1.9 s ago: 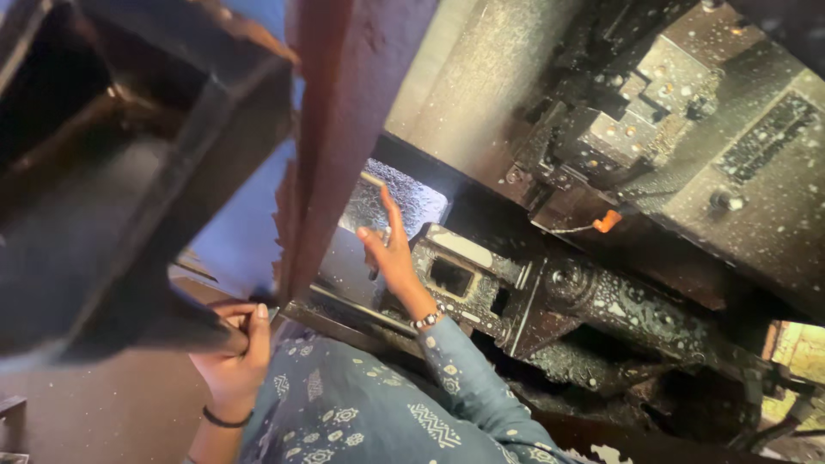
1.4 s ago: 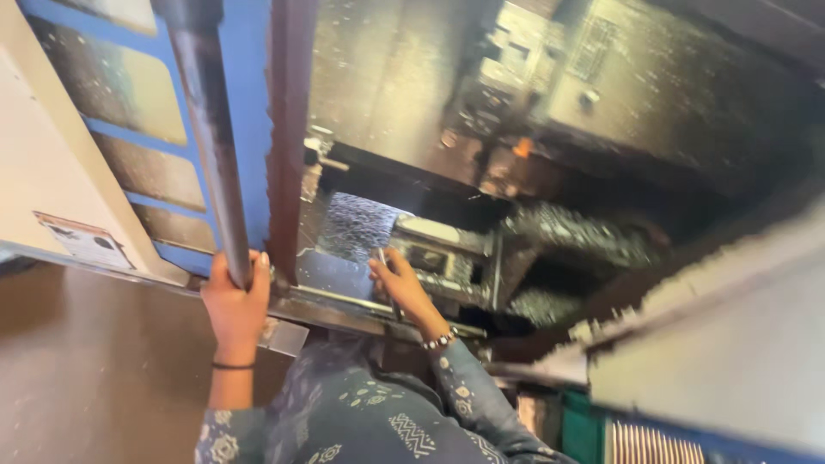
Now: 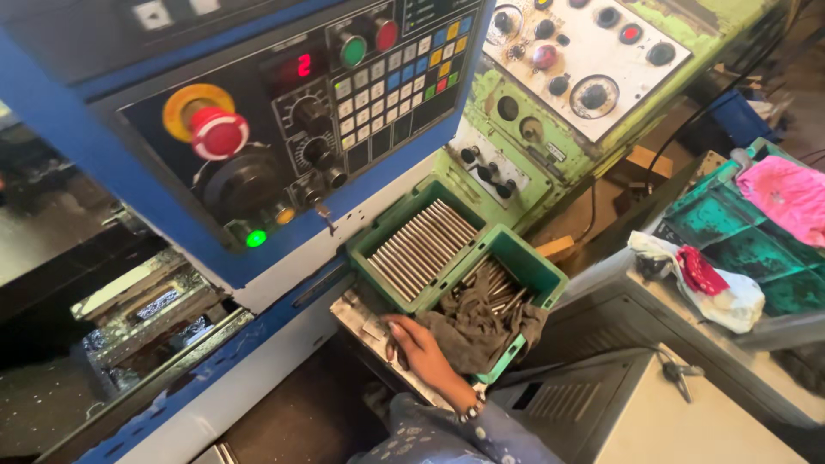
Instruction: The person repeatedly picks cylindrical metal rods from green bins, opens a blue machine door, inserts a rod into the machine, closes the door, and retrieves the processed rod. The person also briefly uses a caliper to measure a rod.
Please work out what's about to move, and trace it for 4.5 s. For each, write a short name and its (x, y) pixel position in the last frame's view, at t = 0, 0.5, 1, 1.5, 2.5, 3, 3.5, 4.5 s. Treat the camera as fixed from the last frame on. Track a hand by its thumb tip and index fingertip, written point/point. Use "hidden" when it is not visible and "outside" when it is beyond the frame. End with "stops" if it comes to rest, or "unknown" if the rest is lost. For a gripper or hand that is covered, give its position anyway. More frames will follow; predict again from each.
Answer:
machined steel rod: (398, 351) (415, 343) (440, 333) (432, 332) (418, 331) (412, 340) (415, 346) (450, 210)
small rectangular metal gauge: (371, 334) (371, 334) (371, 334) (360, 320) (413, 332) (406, 340) (406, 345) (382, 346)
dirty brown rag: (474, 329) (472, 322) (457, 333) (460, 323) stops
right hand: (394, 327)/(381, 319) (415, 345)/(414, 339) (440, 332)/(442, 333) (430, 334)/(435, 331) (426, 332)/(427, 293) (418, 342)/(412, 301) (422, 347)/(423, 350) (462, 215)/(463, 207)

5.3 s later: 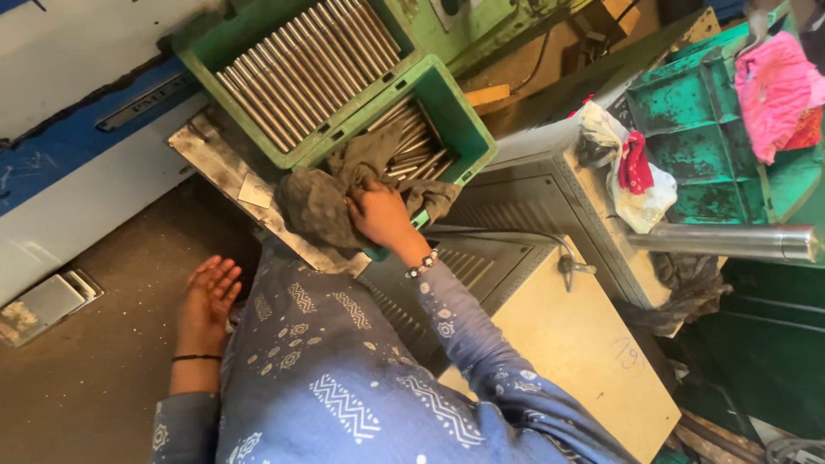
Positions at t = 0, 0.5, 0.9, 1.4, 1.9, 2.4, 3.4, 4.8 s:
left hand: (211, 269)/(217, 260) (214, 274)/(219, 263) (224, 277)/(230, 268) (177, 276)/(185, 264) (55, 411)/(61, 393) outside outside outside
right hand: (347, 204)/(351, 195) (438, 148)/(434, 146) (450, 150)/(444, 136) (382, 159)/(397, 127) (123, 291)/(106, 251) outside outside outside

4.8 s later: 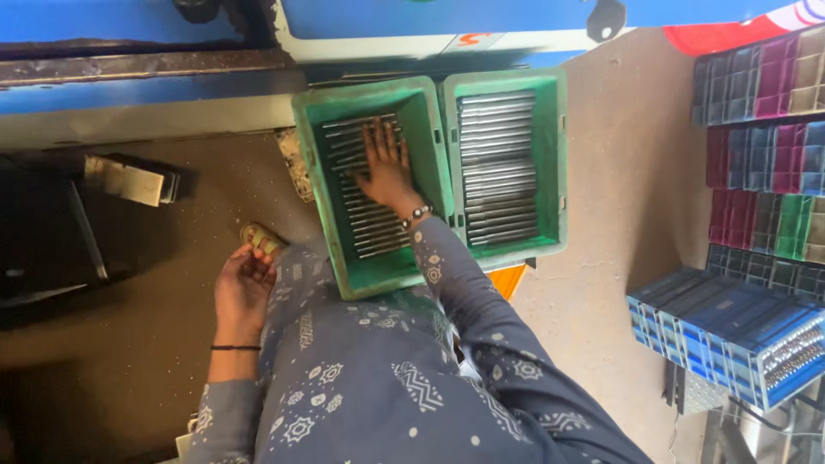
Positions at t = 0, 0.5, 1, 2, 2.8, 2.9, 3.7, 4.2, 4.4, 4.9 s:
left hand: (244, 252)/(253, 245) (272, 226)/(278, 220) (277, 239)/(285, 235) (279, 259)/(285, 252) (282, 245)/(289, 240) (281, 242)/(288, 237) (273, 242)/(280, 236) (280, 241)/(287, 235) (281, 246)/(288, 239) (277, 254)/(283, 248)
right hand: (345, 173)/(362, 115) (322, 167)/(321, 127) (356, 153)/(350, 119) (340, 164)/(357, 117) (350, 145)/(362, 116) (349, 152)/(364, 121) (340, 157)/(340, 124) (346, 181)/(338, 151) (341, 179)/(326, 157) (338, 173)/(330, 152)

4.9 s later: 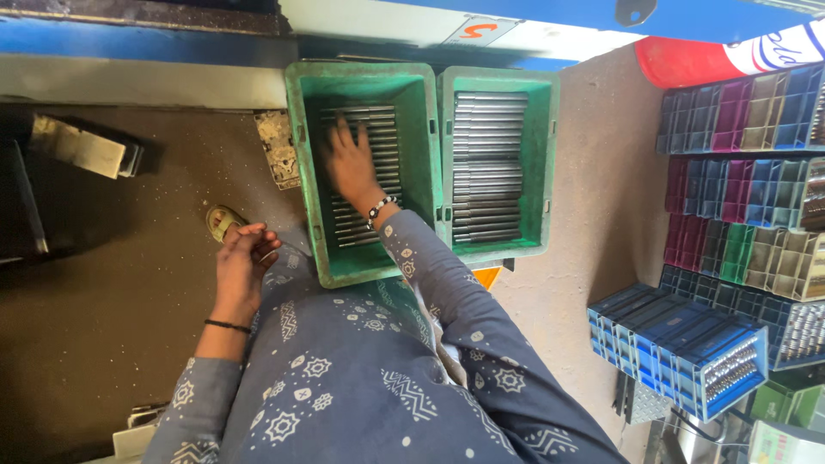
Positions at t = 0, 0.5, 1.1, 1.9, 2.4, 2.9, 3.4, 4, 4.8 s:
stepped steel rod: hidden hidden hidden hidden (476, 166) (483, 157) (327, 255) (180, 300) (217, 144)
left hand: (253, 233)/(259, 228) (257, 219)/(264, 214) (264, 212)/(271, 208) (260, 221)/(266, 217) (244, 224)/(251, 218) (238, 225)/(245, 219) (180, 229)/(190, 222) (100, 254)/(112, 245) (142, 156)/(143, 147)
right hand: (325, 156)/(318, 134) (330, 140)/(337, 102) (353, 115)/(345, 98) (462, 158)/(456, 149) (479, 181)/(470, 161) (482, 175)/(487, 162) (333, 266)/(319, 235) (199, 298)/(176, 287) (220, 157)/(206, 111)

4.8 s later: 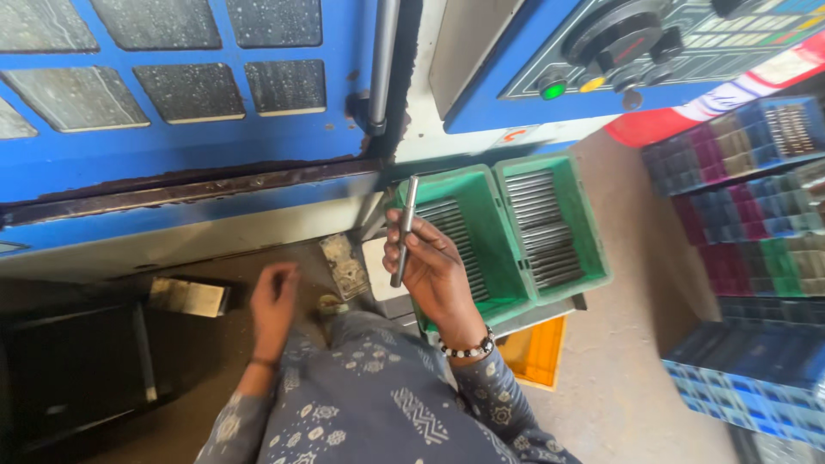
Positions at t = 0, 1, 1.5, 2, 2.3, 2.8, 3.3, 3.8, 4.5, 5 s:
stepped steel rod: (404, 232) (477, 277) (479, 269) (454, 275) (350, 271) (230, 342) (209, 341) (197, 113) (167, 134) (140, 103)
blue sliding machine door with gray panes: (181, 84) (181, 84) (181, 84) (181, 84) (181, 84) outside (233, 66) (215, 50) (202, 25) (201, 27)
left hand: (292, 275)/(291, 269) (384, 117)/(371, 95) (381, 114)/(373, 93) (383, 116)/(374, 94) (382, 119)/(376, 98) (382, 111)/(375, 92) (351, 111)/(344, 89) (355, 116)/(337, 89) (338, 120)/(321, 96) (328, 135)/(310, 102)
right hand: (411, 238)/(391, 214) (496, 299)/(462, 248) (498, 281)/(458, 257) (469, 272)/(433, 285) (362, 298)/(344, 288) (249, 392)/(250, 338) (221, 375)/(222, 339) (193, 133)/(179, 134) (156, 158)/(172, 167) (130, 115)/(136, 117)

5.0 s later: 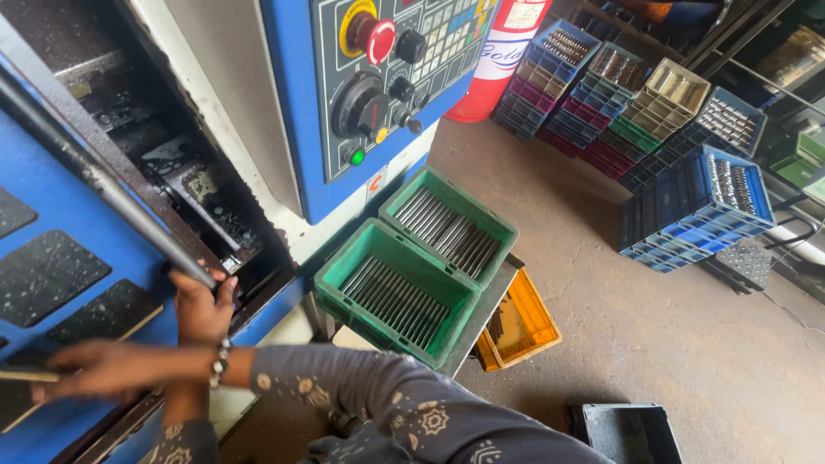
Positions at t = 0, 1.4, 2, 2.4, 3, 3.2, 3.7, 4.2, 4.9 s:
stepped steel rod: (36, 376) (124, 309) (115, 325) (107, 313) (114, 312) (120, 310) (125, 316) (145, 337) hidden
blue sliding machine door with gray panes: (58, 277) outside (4, 137) stops
left hand: (232, 281)/(198, 266) (264, 246)/(238, 238) (248, 241)/(221, 228) (244, 233)/(218, 224) (243, 230)/(220, 220) (245, 232)/(223, 220) (248, 235)/(227, 223) (244, 234)/(226, 217) (247, 239)/(225, 226)
right hand: (33, 394)/(39, 391) (146, 318)/(141, 310) (135, 333)/(134, 323) (129, 320)/(117, 301) (138, 318)/(123, 307) (147, 314)/(133, 304) (157, 316)/(141, 307) (175, 327)/(161, 322) (190, 328)/(165, 333)

